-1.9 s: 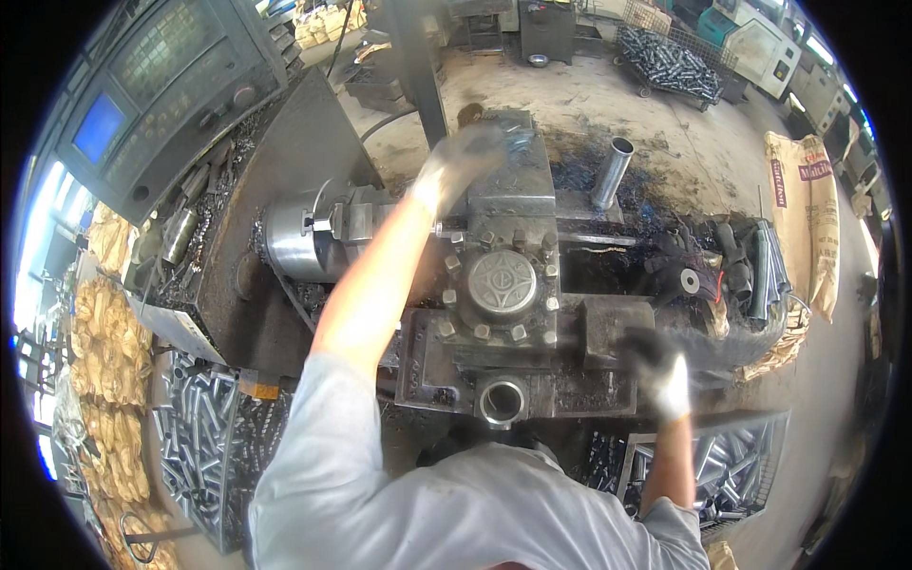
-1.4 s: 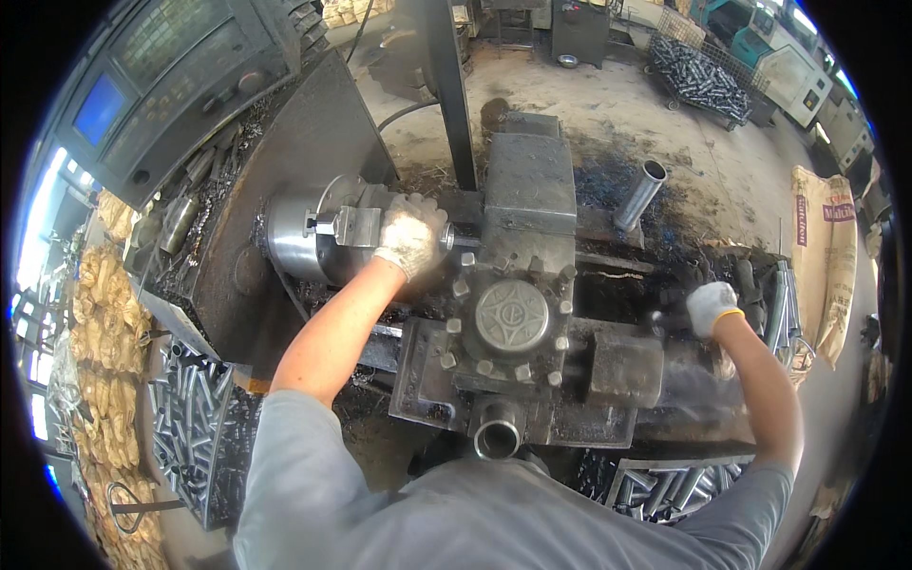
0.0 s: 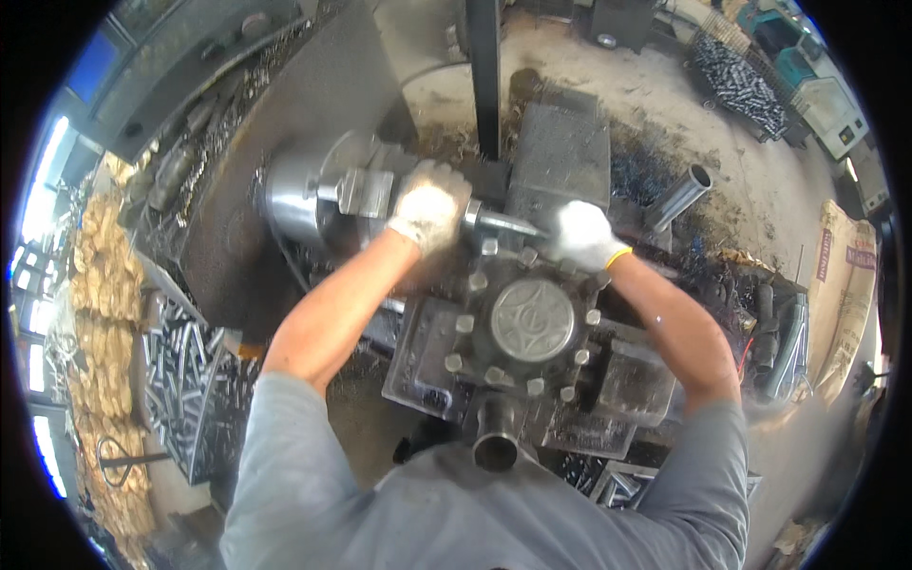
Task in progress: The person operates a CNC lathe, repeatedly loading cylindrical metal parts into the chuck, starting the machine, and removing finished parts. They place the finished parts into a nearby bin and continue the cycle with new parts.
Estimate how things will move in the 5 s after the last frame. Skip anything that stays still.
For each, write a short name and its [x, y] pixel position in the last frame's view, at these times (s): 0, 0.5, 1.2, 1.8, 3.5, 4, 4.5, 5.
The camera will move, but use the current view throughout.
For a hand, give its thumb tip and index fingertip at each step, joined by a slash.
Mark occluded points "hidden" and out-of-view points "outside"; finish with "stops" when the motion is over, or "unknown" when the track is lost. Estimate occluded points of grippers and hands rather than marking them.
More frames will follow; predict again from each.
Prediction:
metal caliper: [519, 227] [530, 224] [647, 235] hidden hidden hidden hidden hidden
steel lathe chuck: [325, 190] [323, 194] [325, 194] [329, 190] [264, 213] stops
left hand: [449, 213]/[452, 201] [454, 212]/[454, 193] [455, 211]/[456, 193] [448, 204]/[454, 196] outside outside outside outside
right hand: [542, 245]/[541, 234] [551, 223]/[559, 206] [666, 269]/[672, 253] [700, 341]/[699, 337] [587, 267]/[597, 245] [585, 268]/[596, 247] [586, 267]/[596, 245] [596, 265]/[602, 245]

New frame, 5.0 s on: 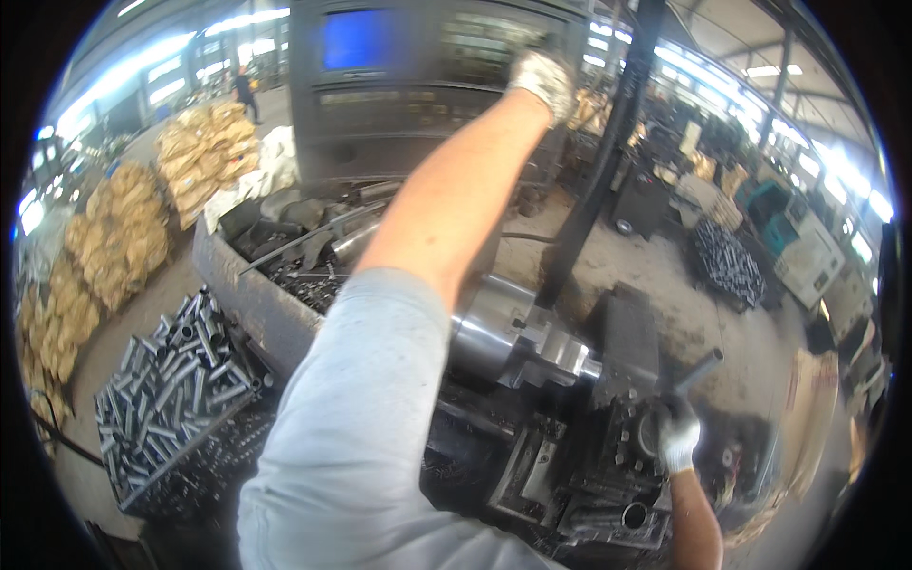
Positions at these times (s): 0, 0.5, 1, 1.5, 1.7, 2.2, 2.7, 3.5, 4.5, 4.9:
left hand: [558, 89]/[558, 67] [565, 91]/[561, 76] [550, 139]/[552, 114] [549, 117]/[537, 93] [533, 104]/[520, 82] [532, 91]/[524, 70] [563, 85]/[558, 73] [567, 77]/[564, 51] [485, 156]/[480, 128] [503, 353]/[520, 295]
right hand: [661, 409]/[665, 397] [665, 409]/[668, 396] [662, 410]/[665, 397] [660, 410]/[664, 397] [660, 410]/[664, 397] [660, 410]/[664, 397] [665, 409]/[667, 396] [664, 409]/[667, 397] [655, 399]/[660, 393] [585, 386]/[585, 362]

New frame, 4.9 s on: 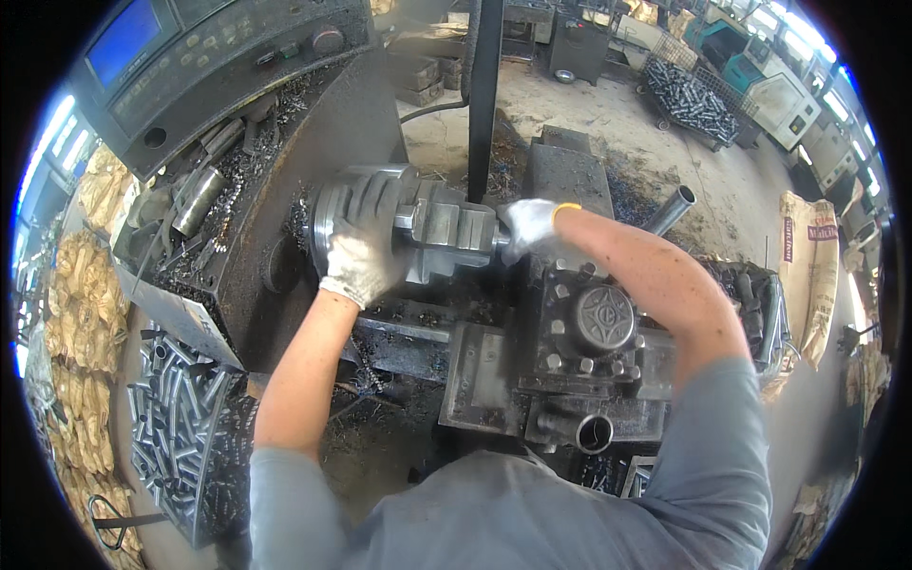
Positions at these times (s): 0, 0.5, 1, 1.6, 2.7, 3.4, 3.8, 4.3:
flared steel tube: [497, 242] [485, 240] [484, 228] [472, 231] [464, 371] [615, 516] hidden hidden
flared steel tube: [575, 428] [575, 428] [575, 428] [575, 428] [575, 428] [575, 428] [575, 428] [440, 426]
split metal clamping sleeve: hidden hidden hidden hidden [472, 360] [399, 410] [444, 434] [480, 390]
steel lathe chuck: [373, 225] [381, 225] [401, 219] [400, 212] [370, 227] stops
left hand: [400, 250]/[392, 178] [410, 221]/[410, 174] [275, 415]/[267, 410] [374, 249]/[352, 205] [477, 370]/[476, 332] [393, 370]/[418, 379] [445, 401]/[467, 405] [441, 378]/[465, 385]
right hand: [516, 261]/[515, 230] [524, 260]/[532, 250] [532, 250]/[536, 238] [522, 249]/[528, 237] [508, 401]/[535, 347] [596, 542]/[597, 542] [619, 476]/[653, 450] [482, 416]/[500, 389]

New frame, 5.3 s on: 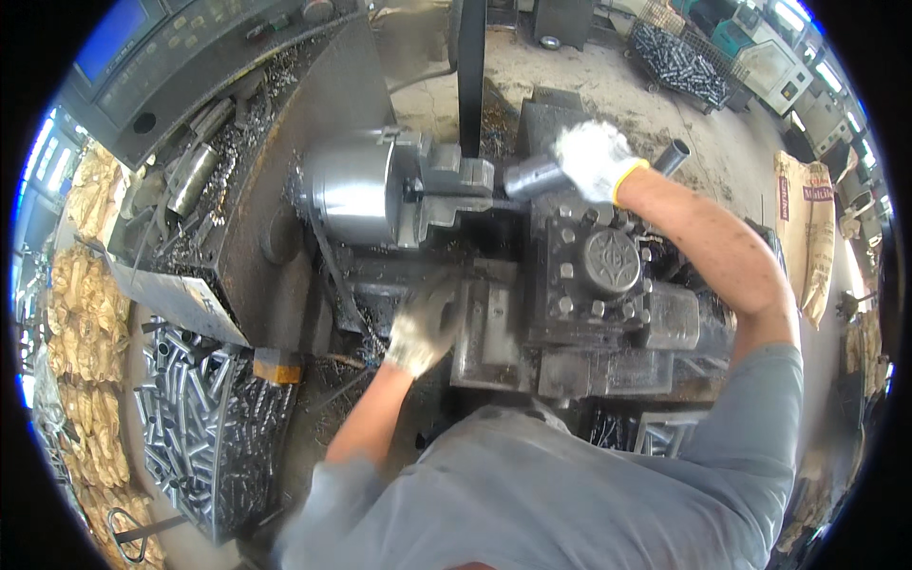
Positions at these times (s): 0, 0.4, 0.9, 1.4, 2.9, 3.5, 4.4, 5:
flared steel tube: [553, 172] [481, 196] [474, 191] [468, 202] hidden hidden hidden hidden
left hand: [451, 309]/[446, 285] [291, 396]/[308, 389] [273, 380]/[286, 380] [267, 167]/[236, 128] outside outside unknown
right hand: [581, 180]/[568, 158] [523, 220]/[530, 197] [518, 199]/[509, 168] [520, 384]/[511, 354] outside outside outside outside

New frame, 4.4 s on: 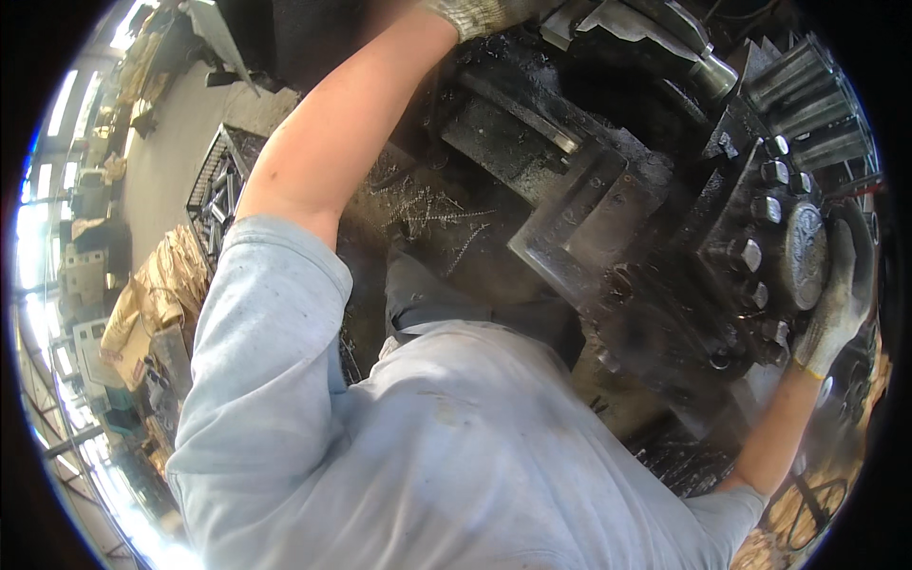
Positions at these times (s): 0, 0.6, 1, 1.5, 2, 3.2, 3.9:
flared steel tube: [705, 68] [705, 68] [705, 68] [705, 68] [693, 52] hidden [587, 283]
split metal clamping sleeve: hidden hidden hidden hidden hidden [876, 222] [529, 257]
left hand: outside outside outside outside outside outside [531, 194]/[568, 220]
right hand: [843, 232]/[846, 205] [848, 238]/[853, 216] [836, 226]/[842, 207] [808, 195]/[805, 193] [693, 109]/[694, 93] unknown

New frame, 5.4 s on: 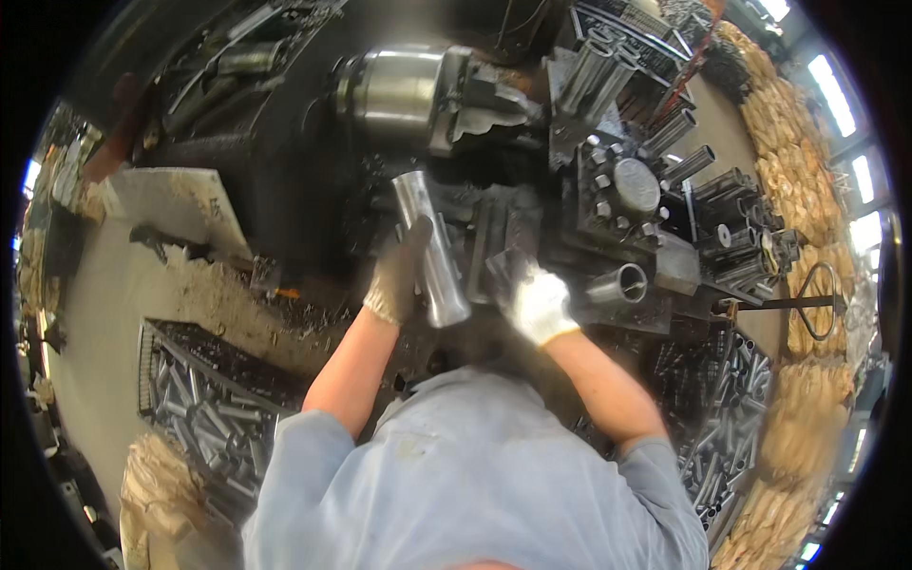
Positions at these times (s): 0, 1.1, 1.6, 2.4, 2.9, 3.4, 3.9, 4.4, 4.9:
flared steel tube: [613, 286] [613, 286] [613, 286] [613, 286] [604, 296] [481, 432] outside outside outside
flared steel tube: [430, 249] [526, 124] [504, 118] [517, 115] [517, 115] [517, 115] hidden hidden hidden
left hand: [419, 212]/[445, 215] [332, 330]/[342, 323] [255, 318]/[274, 323] [192, 71]/[172, 39] [393, 298]/[398, 274] [497, 438]/[468, 425] outside outside outside
right hand: [502, 280]/[516, 243] [562, 152]/[556, 131] [526, 141]/[528, 129] [687, 279]/[689, 264] [613, 322]/[629, 276] [470, 393]/[456, 362] [395, 556]/[367, 560] outside outside

